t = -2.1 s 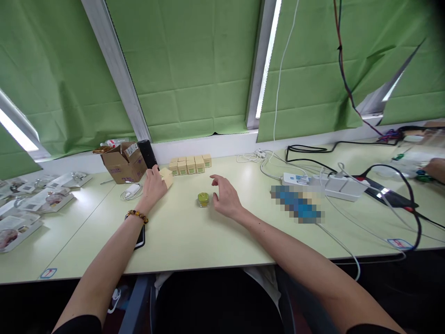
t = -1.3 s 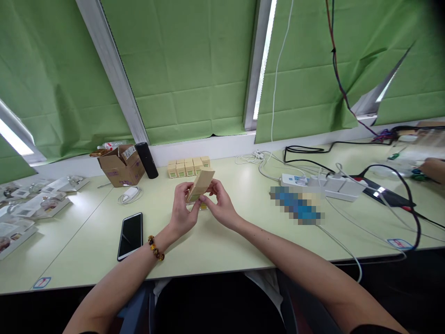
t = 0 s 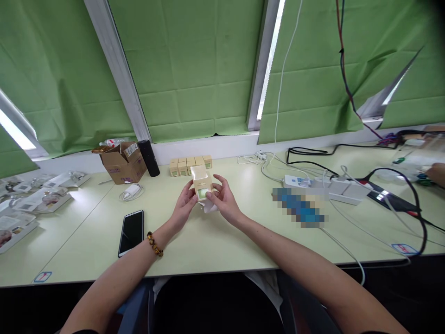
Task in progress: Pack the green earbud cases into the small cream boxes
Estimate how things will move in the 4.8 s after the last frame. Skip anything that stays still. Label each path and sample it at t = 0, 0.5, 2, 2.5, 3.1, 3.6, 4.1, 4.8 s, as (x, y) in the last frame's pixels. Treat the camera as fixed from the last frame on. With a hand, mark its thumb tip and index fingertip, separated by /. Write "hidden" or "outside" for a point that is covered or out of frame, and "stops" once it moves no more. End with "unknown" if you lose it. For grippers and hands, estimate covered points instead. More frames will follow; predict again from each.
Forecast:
small cream box: (202, 186) (202, 184) (196, 200) (191, 186) (200, 185) (202, 188) (202, 188) (199, 185)
left hand: (197, 195)/(195, 180) (201, 198)/(188, 177) (199, 205)/(190, 196) (184, 185)/(182, 179) (198, 197)/(188, 177) (200, 198)/(195, 179) (206, 203)/(195, 177) (200, 195)/(194, 180)
right hand: (207, 192)/(213, 176) (210, 191)/(206, 181) (211, 204)/(211, 196) (217, 191)/(209, 183) (207, 195)/(204, 184) (207, 194)/(205, 187) (207, 193)/(205, 184) (206, 198)/(201, 188)

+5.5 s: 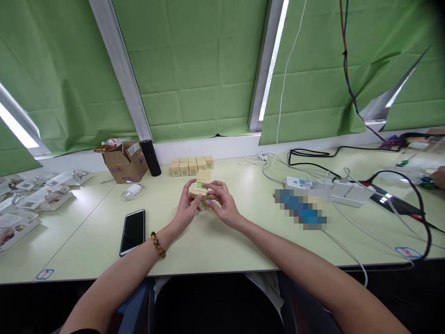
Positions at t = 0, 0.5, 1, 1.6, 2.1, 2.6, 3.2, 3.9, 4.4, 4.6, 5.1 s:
small cream box: (202, 186) (203, 185) (201, 185) (202, 185) (186, 181) (189, 194) (191, 194) (191, 195) (195, 197) (203, 199) (203, 205)
green earbud case: (205, 202) (205, 202) (205, 202) (205, 202) (205, 202) (208, 198) (209, 198) (208, 198) (215, 184) (211, 181) (208, 194)
left hand: (202, 194)/(196, 181) (202, 199)/(198, 183) (202, 198)/(200, 190) (195, 193)/(194, 182) (191, 193)/(181, 178) (194, 201)/(179, 180) (197, 201)/(181, 180) (191, 196)/(190, 187) (188, 190)/(192, 185) (195, 193)/(198, 189) (194, 199)/(200, 193)
right hand: (206, 200)/(204, 186) (207, 198)/(205, 186) (208, 196)/(203, 189) (208, 196)/(203, 187) (209, 199)/(207, 182) (211, 205)/(209, 194) (211, 204)/(210, 192) (209, 204)/(208, 190) (213, 190)/(214, 180) (213, 188)/(215, 177) (210, 200)/(205, 189)

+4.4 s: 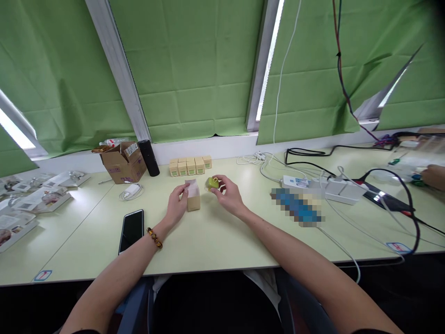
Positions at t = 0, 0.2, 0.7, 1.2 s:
small cream box: (193, 197) (202, 199) (202, 205) (201, 206)
green earbud case: (213, 184) (209, 180) (206, 193) (199, 200)
left hand: (187, 189)/(191, 185) (193, 193)/(197, 188) (193, 198)/(199, 192) (191, 201)/(197, 190)
right hand: (211, 189)/(212, 180) (211, 188)/(213, 176) (208, 199)/(203, 188) (204, 202)/(202, 201)

